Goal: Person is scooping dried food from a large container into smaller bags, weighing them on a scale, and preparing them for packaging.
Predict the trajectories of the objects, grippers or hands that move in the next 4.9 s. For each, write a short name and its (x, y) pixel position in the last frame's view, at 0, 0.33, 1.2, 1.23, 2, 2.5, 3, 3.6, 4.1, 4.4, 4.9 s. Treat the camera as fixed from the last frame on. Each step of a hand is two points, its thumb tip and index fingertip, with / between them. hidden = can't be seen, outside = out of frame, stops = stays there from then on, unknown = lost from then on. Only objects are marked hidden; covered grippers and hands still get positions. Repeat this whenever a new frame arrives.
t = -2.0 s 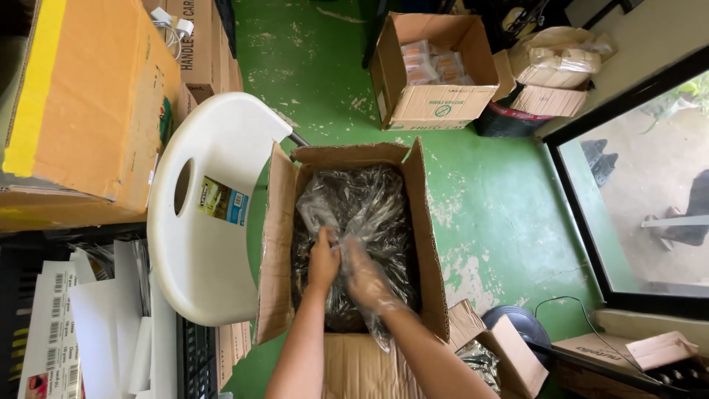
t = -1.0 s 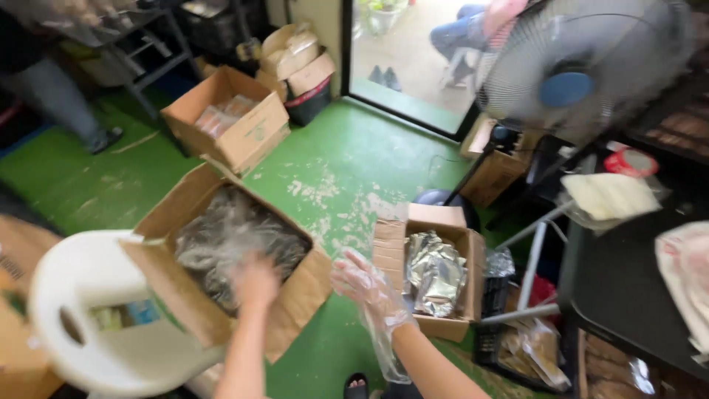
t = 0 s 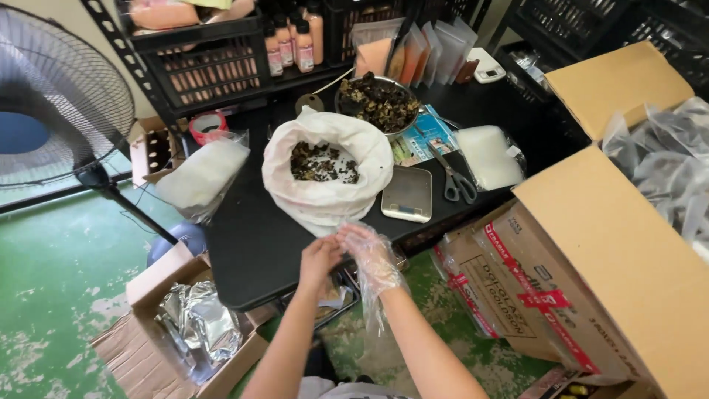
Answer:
clear plastic zip pouch: hidden hidden hidden hidden hidden hidden hidden hidden (195, 174) (259, 133) (275, 134)
wrapped pack of clear pouches: (204, 177) (204, 177) (200, 159) (199, 159) (222, 175) (227, 151) (227, 151) (216, 163) stops
white plastic sack of dried food: (327, 172) (324, 180) (328, 173) (326, 172) (300, 171) (303, 164) (303, 172) (296, 159) stops
left hand: (331, 237)/(336, 236) (337, 217)/(342, 195) (257, 164)/(242, 159) (254, 161)/(237, 158) (224, 181)/(201, 177) (325, 165)/(330, 152) (338, 223)/(340, 193) (226, 173)/(221, 179) (216, 190)/(218, 190) (258, 164)/(257, 160) (290, 157)/(291, 157)
right hand: (345, 240)/(345, 223) (373, 196)/(381, 181) (287, 174)/(286, 166) (286, 177)/(283, 166) (260, 164)/(268, 162) (390, 193)/(396, 172) (362, 220)/(367, 214) (293, 172)/(288, 165) (276, 169)/(269, 163) (260, 160)/(261, 161) (299, 163)/(298, 169)

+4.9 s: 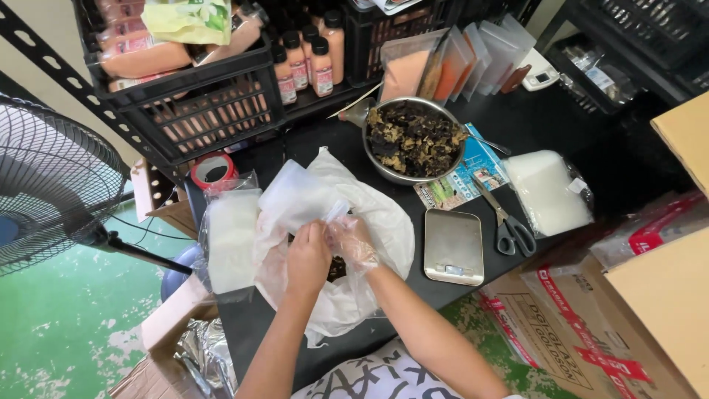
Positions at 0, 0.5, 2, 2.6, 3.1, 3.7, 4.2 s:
clear plastic zip pouch: (299, 197) (316, 179) (337, 199) (338, 201) (339, 208) (340, 211) (353, 223)
left hand: (321, 231)/(321, 231) (335, 198)/(327, 198) (309, 194)/(288, 184) (305, 199)/(305, 196) (307, 217)/(304, 197) (301, 208)/(310, 212) (357, 236)/(352, 197)
right hand: (329, 227)/(327, 230) (341, 207)/(345, 209) (361, 215)/(365, 202) (362, 220)/(363, 202) (375, 224)/(372, 205) (392, 214)/(379, 207) (397, 183)/(398, 177)

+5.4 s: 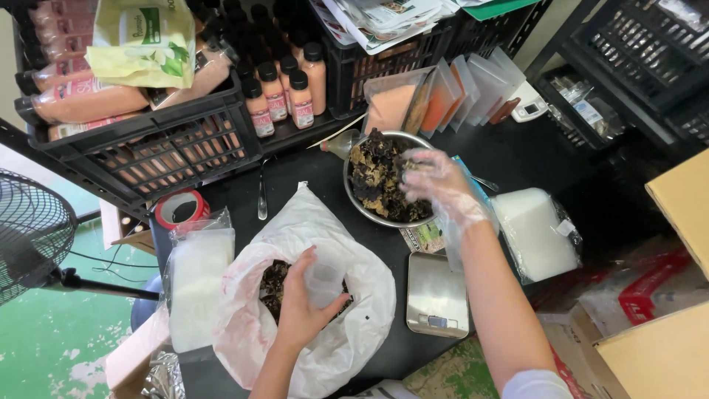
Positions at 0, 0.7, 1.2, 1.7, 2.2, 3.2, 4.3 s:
clear plastic zip pouch: (325, 279) (331, 302) (332, 302) (339, 287) (324, 292) (338, 394) (338, 381)
left hand: (346, 296)/(313, 255) (348, 311)/(321, 284) (347, 319)/(330, 282) (357, 301)/(334, 262) (346, 306)/(319, 267) (332, 354)/(343, 300) (329, 346)/(341, 317)
right hand: (403, 179)/(407, 158) (336, 294)/(331, 284) (401, 180)/(399, 153) (414, 184)/(422, 157) (412, 181)/(418, 159) (350, 347)/(349, 332) (400, 223)/(406, 203)

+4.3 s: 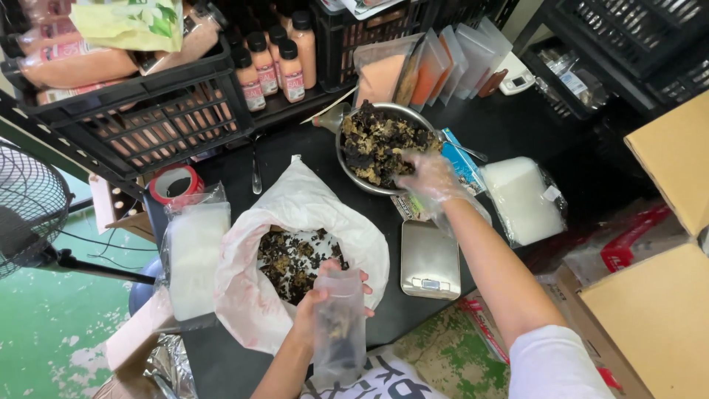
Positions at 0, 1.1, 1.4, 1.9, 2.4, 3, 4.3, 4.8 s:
clear plastic zip pouch: (338, 327) (350, 345) (354, 348) (376, 345) (440, 247) (447, 249) (435, 246) (435, 246)
left hand: (328, 295)/(339, 270) (344, 305)/(371, 280) (349, 306)/(355, 288) (388, 342)/(373, 306) (395, 282)/(388, 255) (381, 292)/(380, 271) (287, 261)/(289, 257) (287, 260)/(291, 249)
right hand: (393, 180)/(398, 162) (358, 302)/(348, 295) (364, 305)/(361, 314) (377, 301)/(375, 310) (448, 254)/(458, 258) (475, 249)/(469, 240) (302, 284)/(300, 265) (318, 266)/(325, 250)

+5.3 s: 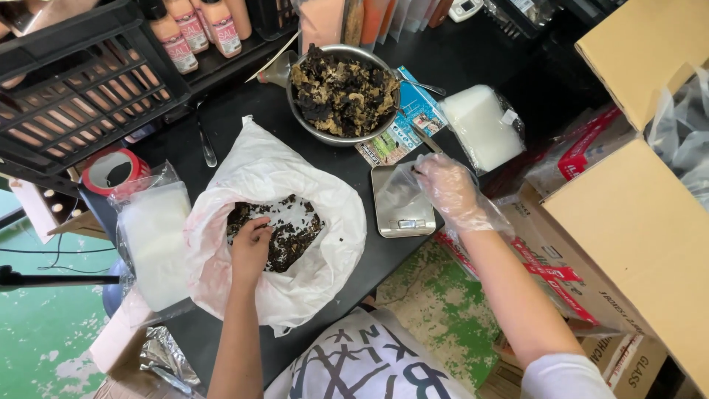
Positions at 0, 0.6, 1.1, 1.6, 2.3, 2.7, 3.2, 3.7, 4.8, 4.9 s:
clear plastic zip pouch: (401, 193) (401, 193) (404, 189) (403, 187) (386, 303) (377, 303) (375, 315) (360, 307) (213, 253) (218, 242)
left hand: (264, 231)/(267, 220) (264, 234)/(266, 222) (265, 223)/(272, 249) (289, 226)/(293, 241) (375, 248)/(381, 247) (359, 247)/(362, 253) (360, 257)/(366, 263) (370, 293)/(356, 254) (239, 242)/(221, 241) (253, 225)/(223, 228)
right hand: (414, 177)/(414, 172) (430, 162)/(415, 160) (434, 166)/(427, 162) (413, 179)/(418, 177) (397, 271)/(380, 260) (392, 287)/(367, 274) (395, 303)/(366, 290) (373, 282)/(351, 287) (290, 242)/(287, 240) (284, 239)/(281, 232)

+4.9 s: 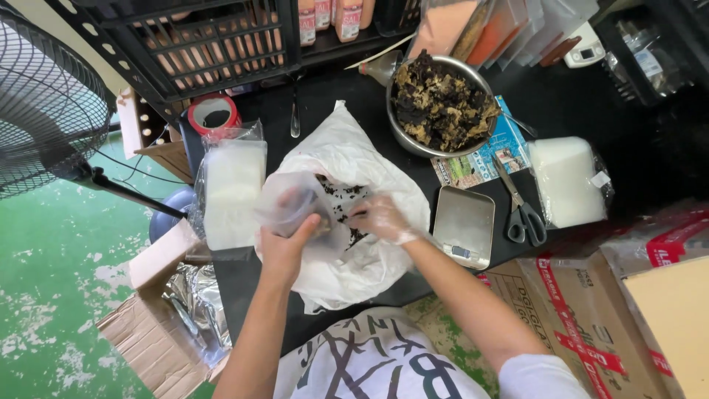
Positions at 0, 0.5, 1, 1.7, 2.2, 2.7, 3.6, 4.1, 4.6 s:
clear plastic zip pouch: (297, 208) (339, 217) (351, 217) (487, 218) (498, 217) (497, 217) (445, 329) (424, 318) (416, 318)
left hand: (338, 203)/(304, 197) (357, 224)/(342, 201) (373, 234)/(351, 193) (415, 228)/(413, 205) (415, 238)/(413, 216) (411, 238)/(409, 218) (447, 285)/(456, 264) (434, 298)/(421, 294) (419, 290)/(416, 281)
right hand: (347, 225)/(345, 218) (349, 206)/(337, 194) (363, 207)/(350, 208) (492, 225)/(503, 234) (527, 225)/(525, 218) (519, 229)/(522, 212) (473, 305)/(494, 312) (441, 290)/(440, 289) (445, 292)/(437, 291)

